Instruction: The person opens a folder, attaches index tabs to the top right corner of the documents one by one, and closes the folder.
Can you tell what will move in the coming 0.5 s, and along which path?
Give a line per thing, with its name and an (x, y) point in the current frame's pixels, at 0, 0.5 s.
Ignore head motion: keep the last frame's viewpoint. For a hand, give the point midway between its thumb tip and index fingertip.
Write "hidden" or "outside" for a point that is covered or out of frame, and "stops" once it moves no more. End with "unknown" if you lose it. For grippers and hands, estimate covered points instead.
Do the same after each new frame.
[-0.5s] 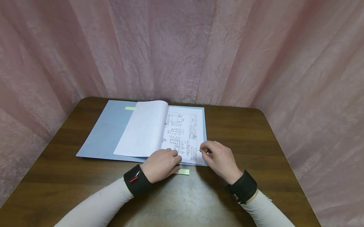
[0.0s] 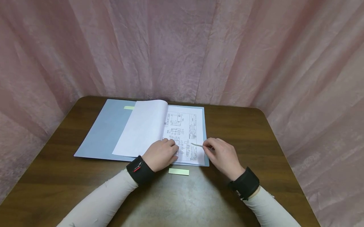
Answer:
single light green index tab: (197, 145) (203, 128)
right hand: (202, 147) (206, 130)

